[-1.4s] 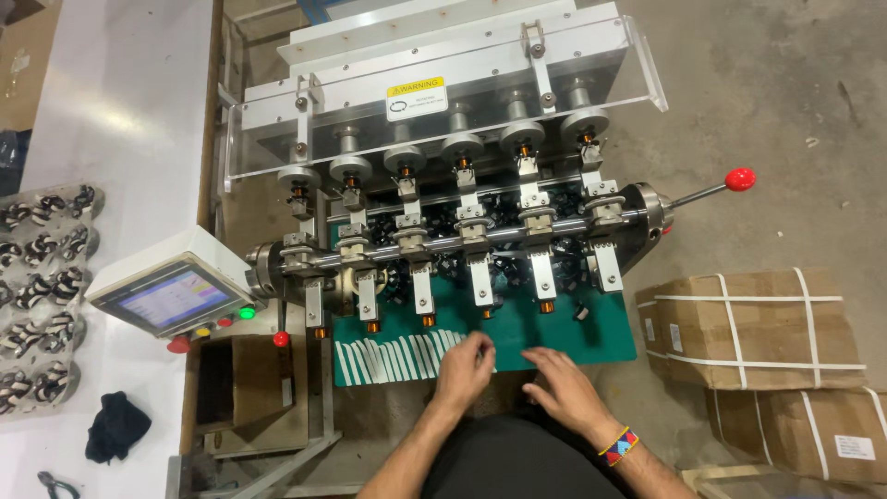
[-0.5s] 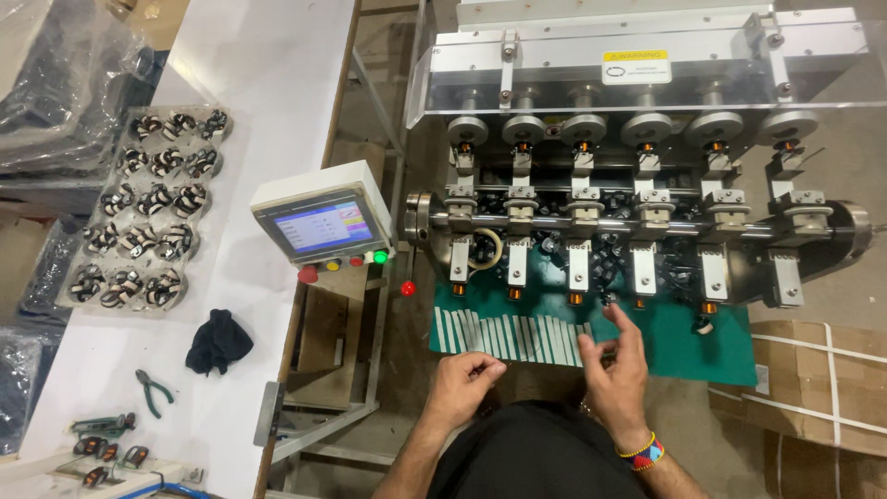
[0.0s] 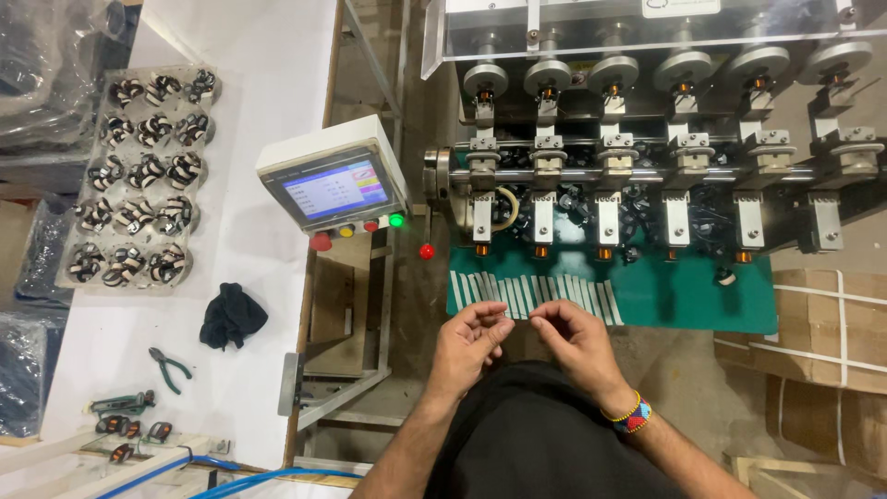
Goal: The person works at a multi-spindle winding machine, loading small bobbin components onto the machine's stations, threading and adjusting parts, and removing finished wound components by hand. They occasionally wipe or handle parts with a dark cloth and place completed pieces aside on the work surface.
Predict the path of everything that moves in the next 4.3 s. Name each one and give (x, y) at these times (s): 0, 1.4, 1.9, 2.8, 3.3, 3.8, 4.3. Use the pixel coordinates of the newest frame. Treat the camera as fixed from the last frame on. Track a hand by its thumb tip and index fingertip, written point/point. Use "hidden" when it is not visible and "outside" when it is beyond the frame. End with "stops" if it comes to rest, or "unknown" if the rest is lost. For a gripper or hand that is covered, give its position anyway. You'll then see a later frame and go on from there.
left hand: (504, 325)/(505, 313) (504, 306)/(504, 299) (485, 327)/(481, 329) (446, 339)/(445, 332) (301, 355)/(314, 341) outside outside
right hand: (536, 324)/(533, 320) (513, 309)/(509, 308) (528, 327)/(532, 331) (481, 323)/(480, 323) (514, 258)/(514, 258) unknown

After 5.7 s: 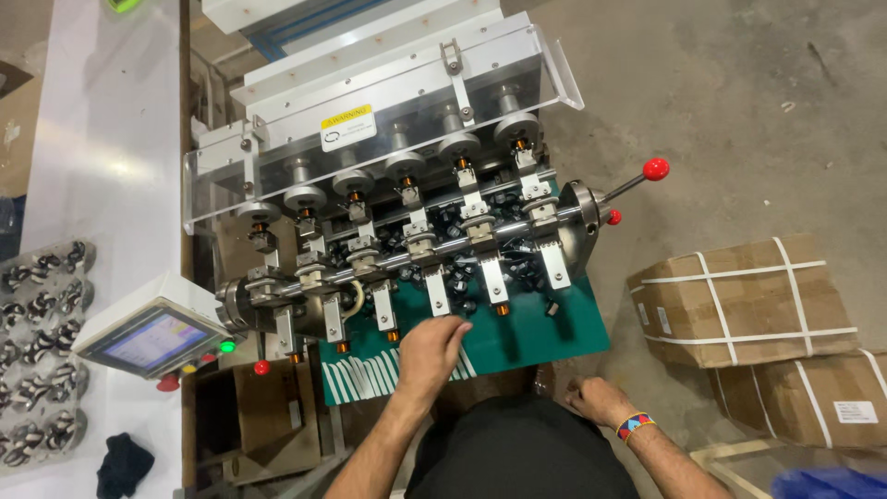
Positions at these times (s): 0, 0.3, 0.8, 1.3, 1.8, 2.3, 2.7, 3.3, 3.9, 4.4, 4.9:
black bobbin wound with copper wire: (502, 309) (502, 309) (488, 333) (347, 408) (331, 434) (371, 387) (383, 411) (350, 411) (328, 453) (322, 451) (378, 425)
white tape strip: hidden hidden (451, 362) (451, 362) (451, 362) (451, 362) (452, 362) (385, 394) (361, 439) (359, 426) (408, 411)
left hand: (467, 324)/(464, 325) (480, 328)/(492, 336) (473, 387)/(471, 368) (364, 415)/(368, 387) (356, 443)/(364, 417) (386, 395)/(384, 371) (399, 418)/(389, 397) (378, 421)/(365, 394) (341, 437)/(360, 424) (333, 458)/(339, 439) (391, 439)/(389, 407)
right hand: (559, 395)/(563, 384) (530, 361)/(524, 350) (497, 329)/(494, 350) (391, 403)/(389, 433) (362, 431)/(370, 431) (413, 403)/(413, 395) (439, 348)/(437, 337) (375, 409)/(370, 392) (364, 444)/(359, 437) (361, 435)/(364, 421) (406, 419)/(411, 413)

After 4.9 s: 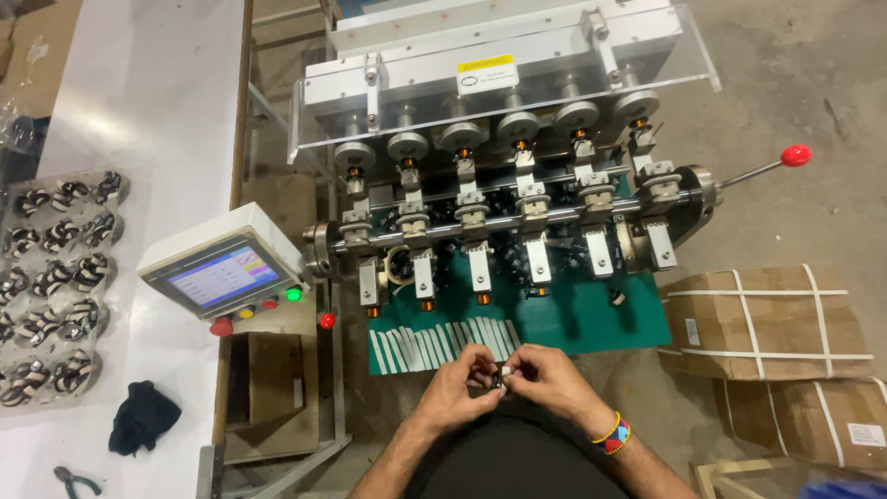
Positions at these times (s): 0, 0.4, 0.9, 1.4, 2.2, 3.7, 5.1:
black bobbin wound with copper wire: (499, 374) (561, 366) (603, 352) (600, 335) (603, 334) hidden (584, 314)
black bobbin wound with copper wire: (484, 298) (484, 298) (484, 298) (484, 298) (484, 298) (484, 298) (440, 377)
white tape strip: (504, 371) (559, 364) (602, 353) (598, 332) (601, 334) hidden (586, 317)
left hand: (500, 393)/(495, 362) (553, 365)/(550, 361) (587, 346)/(586, 347) (575, 330)/(579, 331) (527, 303)/(512, 312) (312, 402)/(321, 399) (433, 396)/(440, 364)
right hand: (507, 378)/(510, 373) (572, 362)/(567, 357) (610, 342)/(605, 338) (616, 352)/(608, 328) (595, 335)/(595, 324) (426, 407)/(428, 384) (454, 359)/(464, 394)

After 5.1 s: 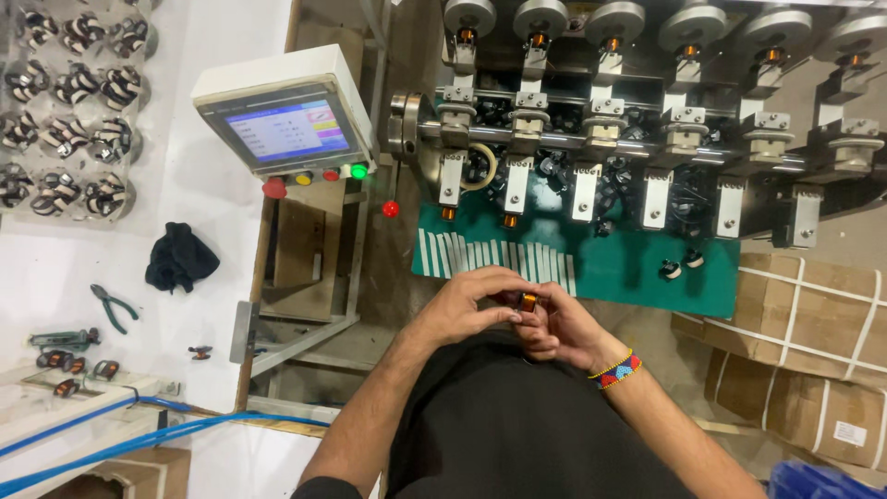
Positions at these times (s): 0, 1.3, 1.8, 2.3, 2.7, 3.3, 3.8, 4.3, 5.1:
black bobbin wound with copper wire: (525, 301) outside (97, 370) (168, 359) stops
black bobbin wound with copper wire: (510, 220) (510, 220) (510, 220) (510, 220) (510, 220) (473, 272) (504, 294) (570, 299) (595, 293)
left hand: (511, 318)/(527, 287) (39, 369)/(0, 376) (160, 353)/(145, 357) (523, 228)/(513, 203) (465, 223)/(465, 223) (473, 277)/(473, 257) (481, 280)/(491, 237) (476, 58)/(470, 57) (569, 233)/(568, 212)
right hand: (535, 284)/(539, 322) (403, 331)/(391, 321) (497, 330)/(499, 321) (520, 329)/(523, 319) (541, 332)/(540, 318) (499, 257)/(492, 283) (515, 284)/(512, 320) (571, 286)/(565, 320) (592, 276)/(593, 314)

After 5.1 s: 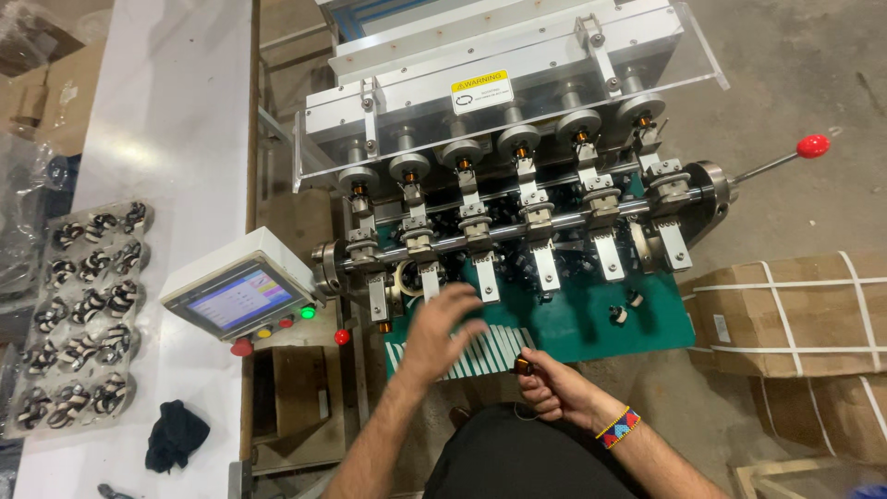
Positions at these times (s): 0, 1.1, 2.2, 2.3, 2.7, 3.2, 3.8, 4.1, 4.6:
black bobbin wound with copper wire: (524, 366) (446, 368) (448, 371) (442, 368) (444, 376) (435, 394) (458, 388) (487, 372) (598, 327)
white tape strip: (528, 340) (528, 340) (528, 340) (522, 353) (485, 395) (452, 395) (473, 382) (496, 372) hidden
left hand: (477, 321)/(471, 304) (450, 385)/(452, 360) (454, 382)/(441, 363) (452, 379)/(436, 356) (453, 389)/(449, 357) (426, 396)/(441, 384) (462, 404)/(455, 363) (498, 379)/(497, 368) (379, 293)/(366, 290)
right hand: (526, 349)/(540, 385) (461, 400)/(466, 400) (514, 335)/(514, 331) (504, 356)/(504, 352) (459, 374)/(460, 353) (454, 400)/(453, 394) (469, 379)/(470, 373) (503, 382)/(491, 367) (587, 327)/(590, 320)

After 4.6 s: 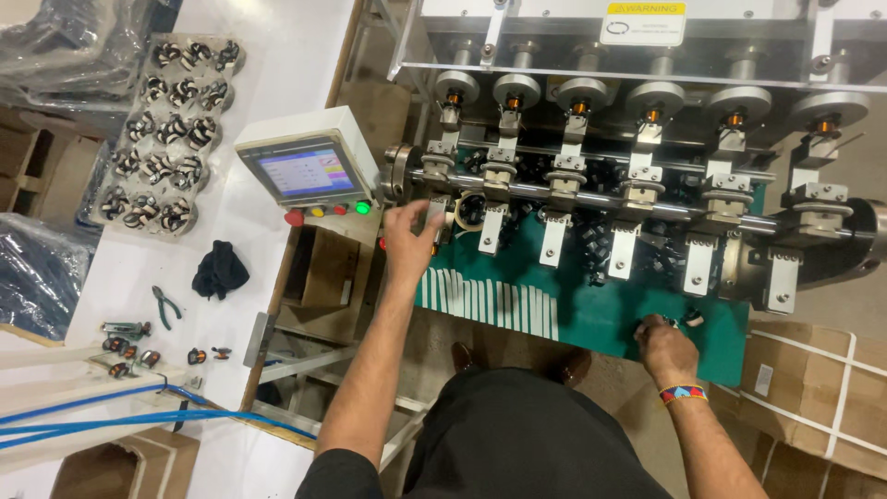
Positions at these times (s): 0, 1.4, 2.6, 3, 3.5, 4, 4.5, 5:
black bobbin wound with copper wire: (431, 244) (452, 327) (487, 305) (458, 306) (452, 299) (422, 301) (454, 295) (479, 271)
white tape strip: (554, 319) (554, 319) (554, 319) (554, 319) (474, 343) (461, 376) (459, 334) (504, 350)
left hand: (439, 214)/(427, 206) (437, 335)/(454, 312) (488, 316)/(485, 295) (462, 320)/(459, 296) (459, 313)/(461, 288) (425, 316)/(436, 297) (453, 308)/(459, 284) (479, 283)/(478, 259)
right hand: (631, 325)/(637, 320) (472, 312)/(467, 343) (554, 316)/(559, 306) (532, 317)/(536, 316) (470, 321)/(486, 315) (461, 347)/(470, 348) (456, 342)/(457, 338) (500, 345)/(507, 337)

